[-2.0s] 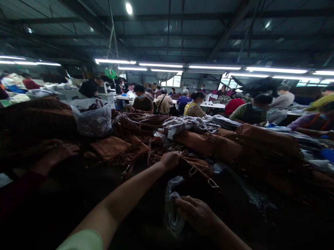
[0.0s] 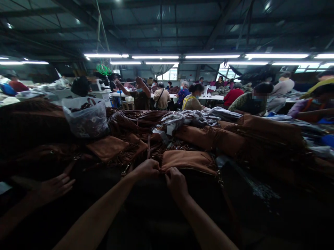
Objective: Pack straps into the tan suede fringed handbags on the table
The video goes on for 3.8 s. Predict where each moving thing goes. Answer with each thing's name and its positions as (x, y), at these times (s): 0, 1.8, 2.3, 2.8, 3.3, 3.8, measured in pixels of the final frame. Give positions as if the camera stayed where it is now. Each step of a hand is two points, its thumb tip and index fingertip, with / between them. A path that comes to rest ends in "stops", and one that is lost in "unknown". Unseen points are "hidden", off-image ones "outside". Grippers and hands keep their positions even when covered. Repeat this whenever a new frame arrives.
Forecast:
tan suede fringed handbag: (108, 148) (108, 148) (109, 146) (161, 160) (174, 167) (184, 164)
left hand: (157, 173)/(158, 173) (146, 175)/(146, 177) (110, 154)/(109, 154) (186, 161)/(186, 161) (205, 194)/(202, 193) (165, 173)/(163, 178)

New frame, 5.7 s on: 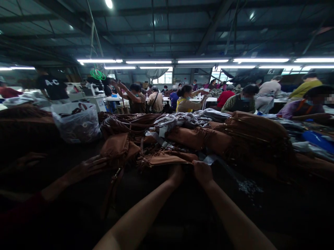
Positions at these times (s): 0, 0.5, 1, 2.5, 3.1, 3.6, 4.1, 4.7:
left hand: (186, 167)/(186, 162) (188, 170)/(190, 169) unknown
right hand: (194, 164)/(193, 167) (195, 165)/(194, 167) (195, 165)/(194, 167) (229, 166)/(230, 168) (233, 167)/(232, 168) (232, 164)/(232, 165) (219, 165)/(220, 168) (201, 176)/(203, 184)

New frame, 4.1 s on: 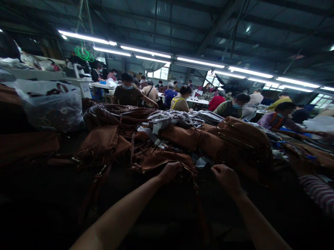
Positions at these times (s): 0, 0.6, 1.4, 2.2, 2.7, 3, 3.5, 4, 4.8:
left hand: (182, 169)/(184, 171) (181, 170)/(183, 170) (183, 170)/(185, 171) (182, 170)/(185, 170) (180, 170)/(183, 170) (179, 170)/(182, 170) (181, 169)/(181, 170) (179, 167)/(179, 169) (176, 163)/(176, 164)
right hand: (213, 168)/(213, 170) (195, 178)/(196, 186) (220, 165)/(218, 167) (204, 177)/(204, 182) (186, 182)/(187, 190) (186, 183)/(187, 191) (185, 182)/(185, 187) (182, 180)/(181, 180) (178, 165)/(176, 165)

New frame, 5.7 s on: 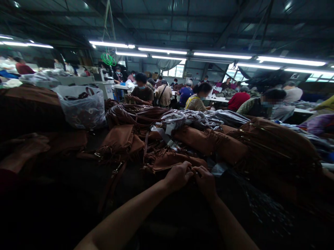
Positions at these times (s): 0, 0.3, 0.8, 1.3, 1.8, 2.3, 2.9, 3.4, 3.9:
tan suede fringed handbag: (175, 162) (184, 167) (187, 164) (192, 164) (178, 165) (177, 166) (177, 165) (178, 166) (181, 169)
coiled grey wrapped strap: hidden hidden hidden hidden (172, 122) (153, 139) (155, 152) stops
coiled grey wrapped strap: hidden hidden hidden hidden (185, 131) (171, 135) (171, 132) (169, 118) hidden
left hand: (193, 173)/(194, 166) (196, 153)/(196, 154) (203, 125)/(206, 123) unknown

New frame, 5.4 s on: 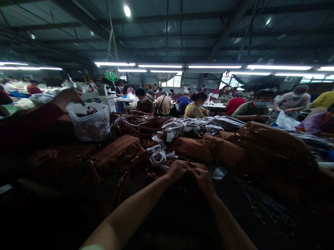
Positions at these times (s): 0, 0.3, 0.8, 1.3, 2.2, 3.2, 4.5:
tan suede fringed handbag: (185, 172) (186, 172) (180, 172) (178, 172) (179, 174) (182, 176) (175, 182)
coiled grey wrapped strap: (158, 158) (158, 158) (158, 158) (158, 158) (158, 158) (158, 158) (187, 172)
right hand: (192, 170)/(190, 172) (192, 173)/(190, 173) (199, 161)/(198, 167) (196, 161)/(199, 158) (193, 172)/(193, 172) (192, 176)/(191, 173) (197, 182)/(187, 171)

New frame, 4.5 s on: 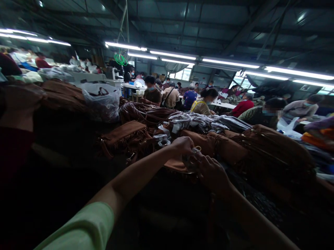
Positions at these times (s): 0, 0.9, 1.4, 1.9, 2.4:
tan suede fringed handbag: (180, 167) (195, 162) (188, 163) stops
coiled grey wrapped strap: (192, 160) (184, 172) hidden hidden hidden
left hand: (197, 153)/(193, 152) (182, 153)/(186, 153) (178, 160)/(178, 158) (159, 165)/(162, 165) (162, 169)/(165, 162)
right hand: (200, 169)/(193, 159) (196, 183)/(189, 176) unknown

